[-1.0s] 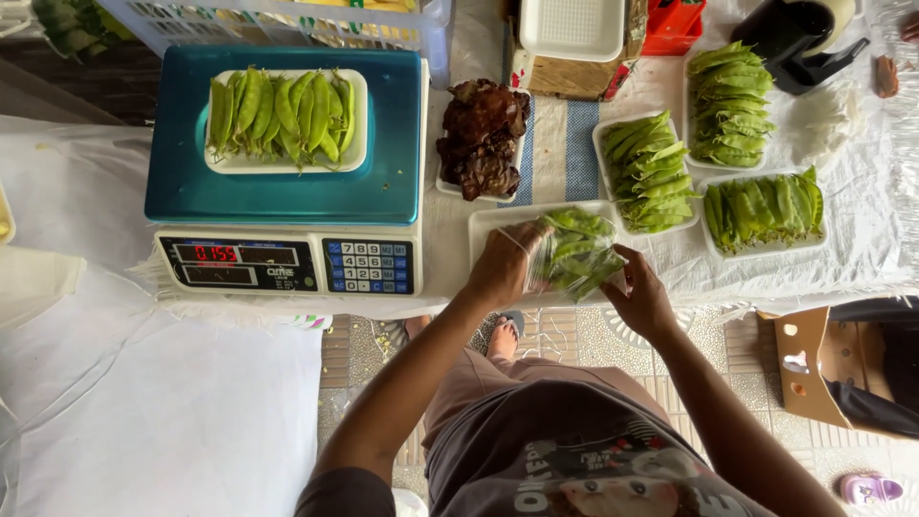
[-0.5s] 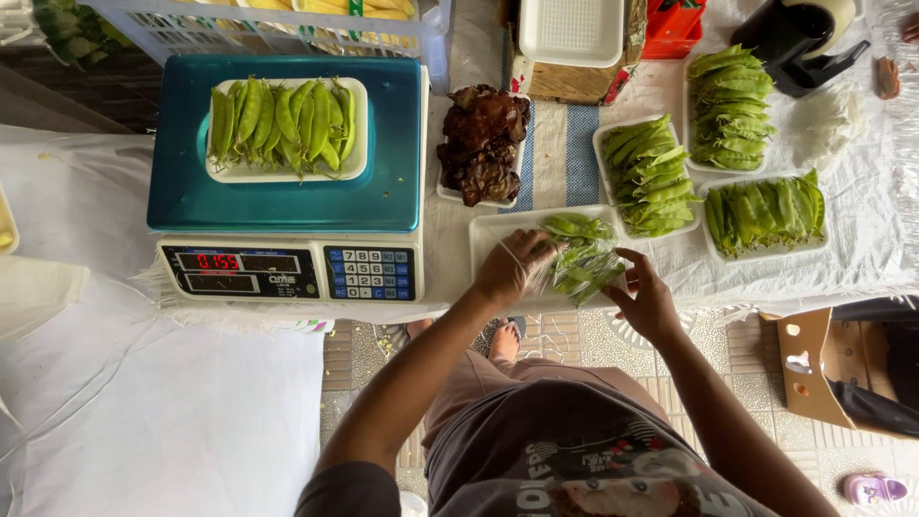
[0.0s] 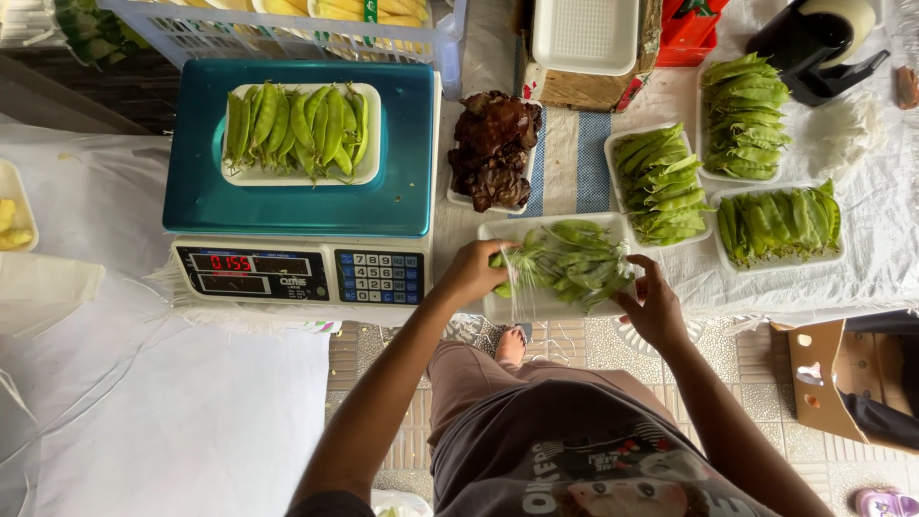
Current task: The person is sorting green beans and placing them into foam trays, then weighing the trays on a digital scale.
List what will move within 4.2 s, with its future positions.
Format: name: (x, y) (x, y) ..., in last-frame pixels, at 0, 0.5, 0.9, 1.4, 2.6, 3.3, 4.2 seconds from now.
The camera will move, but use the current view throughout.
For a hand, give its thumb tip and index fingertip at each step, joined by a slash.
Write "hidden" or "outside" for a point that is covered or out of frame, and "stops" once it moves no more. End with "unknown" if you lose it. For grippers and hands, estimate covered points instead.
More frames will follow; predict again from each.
handful of green pea pods: (511, 264) (494, 265) (492, 264) (481, 273) (330, 209) (224, 221) (233, 196)
single green pea pod: hidden hidden hidden (508, 309) (378, 252) (278, 127) hidden
left hand: (515, 277)/(517, 252) (492, 267)/(487, 254) (498, 270)/(480, 259) (459, 285)/(457, 270) (308, 204)/(322, 194) (203, 221)/(229, 209) (215, 200)/(232, 181)
right hand: (617, 299)/(629, 262) (618, 295)/(627, 256) (509, 316)/(496, 304) (512, 287)/(510, 288) (379, 230)/(368, 215) (285, 122)/(255, 122) (250, 184)/(250, 185)

